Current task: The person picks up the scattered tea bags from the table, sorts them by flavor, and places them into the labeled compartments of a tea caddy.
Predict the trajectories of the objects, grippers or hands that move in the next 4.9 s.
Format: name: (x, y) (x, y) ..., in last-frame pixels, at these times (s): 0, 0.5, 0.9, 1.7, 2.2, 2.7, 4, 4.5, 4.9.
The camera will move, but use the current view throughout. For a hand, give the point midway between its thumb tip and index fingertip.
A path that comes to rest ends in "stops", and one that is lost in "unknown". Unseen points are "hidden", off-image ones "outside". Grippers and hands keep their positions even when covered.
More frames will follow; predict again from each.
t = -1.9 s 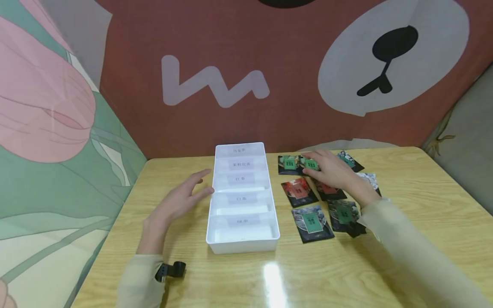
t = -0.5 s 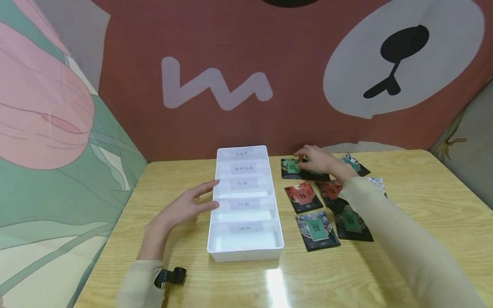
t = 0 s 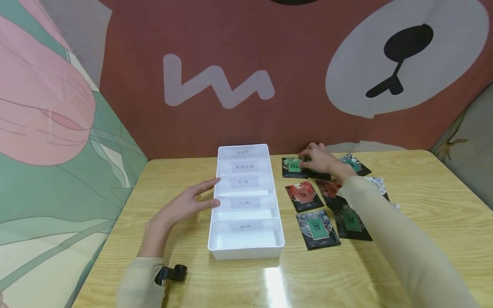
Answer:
green and black tea bag: (294, 168) (293, 171) (293, 171) (293, 167) (293, 162) (292, 158) (281, 139) (268, 135) (257, 136)
right hand: (301, 161) (301, 165) (301, 164) (302, 156) (304, 150) (304, 146) (297, 130) (284, 125) (273, 126)

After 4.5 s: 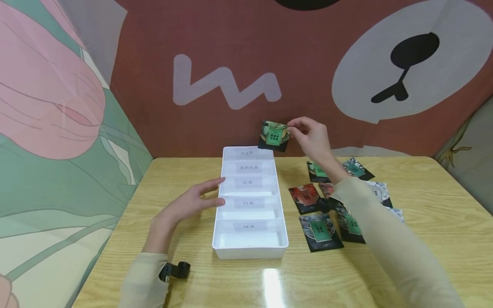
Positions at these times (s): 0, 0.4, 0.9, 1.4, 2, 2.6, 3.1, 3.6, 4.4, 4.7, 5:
green and black tea bag: (274, 136) (263, 137) (260, 142) (259, 148) (259, 152) stops
right hand: (290, 127) (279, 127) (274, 133) (272, 141) (271, 146) (273, 146) (281, 146) (292, 149) (310, 154) (316, 156) (322, 160)

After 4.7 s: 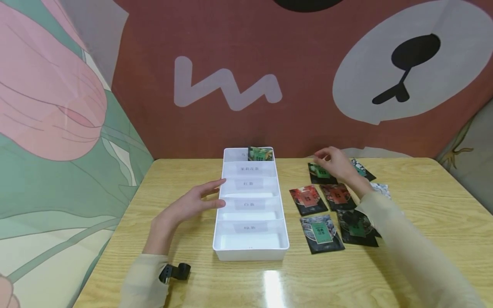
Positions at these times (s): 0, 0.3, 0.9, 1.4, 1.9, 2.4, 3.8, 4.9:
green and black tea bag: (322, 174) (322, 174) (322, 174) (322, 173) (321, 172) (322, 172) (312, 158) (297, 147)
right hand: (316, 157) (323, 161) (331, 163) (332, 165) (332, 167) (333, 169) (331, 150) (316, 138)

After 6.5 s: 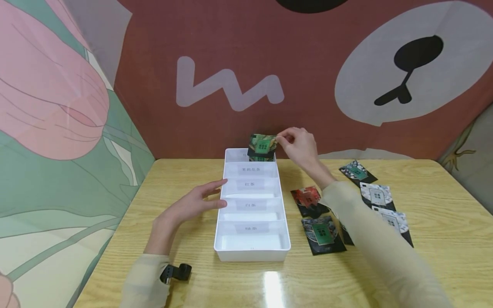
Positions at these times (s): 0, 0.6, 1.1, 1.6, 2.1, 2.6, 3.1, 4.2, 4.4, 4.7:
right hand: (279, 138) (278, 147) (276, 149) (281, 152) (288, 153) (300, 155) (314, 159) (347, 164) (350, 166) (354, 167)

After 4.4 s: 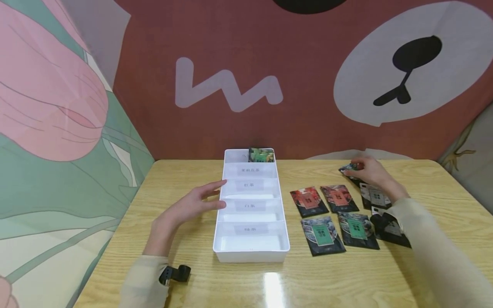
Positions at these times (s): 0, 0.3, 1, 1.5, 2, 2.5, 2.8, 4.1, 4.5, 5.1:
teal floral tea bag: (353, 172) (354, 171) (355, 176) (353, 174) (349, 170) (342, 163) (336, 158) (301, 149) (285, 149) (261, 155)
right hand: (349, 166) (353, 167) (359, 170) (359, 163) (356, 156) (351, 150) (346, 147) (314, 138) (298, 137) (272, 145)

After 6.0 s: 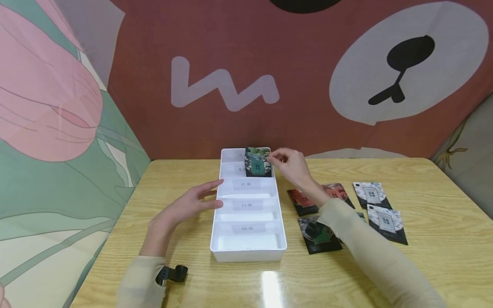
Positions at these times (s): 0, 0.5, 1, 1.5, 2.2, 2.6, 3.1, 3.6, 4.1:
right hand: (269, 158) (274, 158) (284, 161) (294, 170) (309, 179) (311, 184) (311, 189) (312, 189) (312, 183)

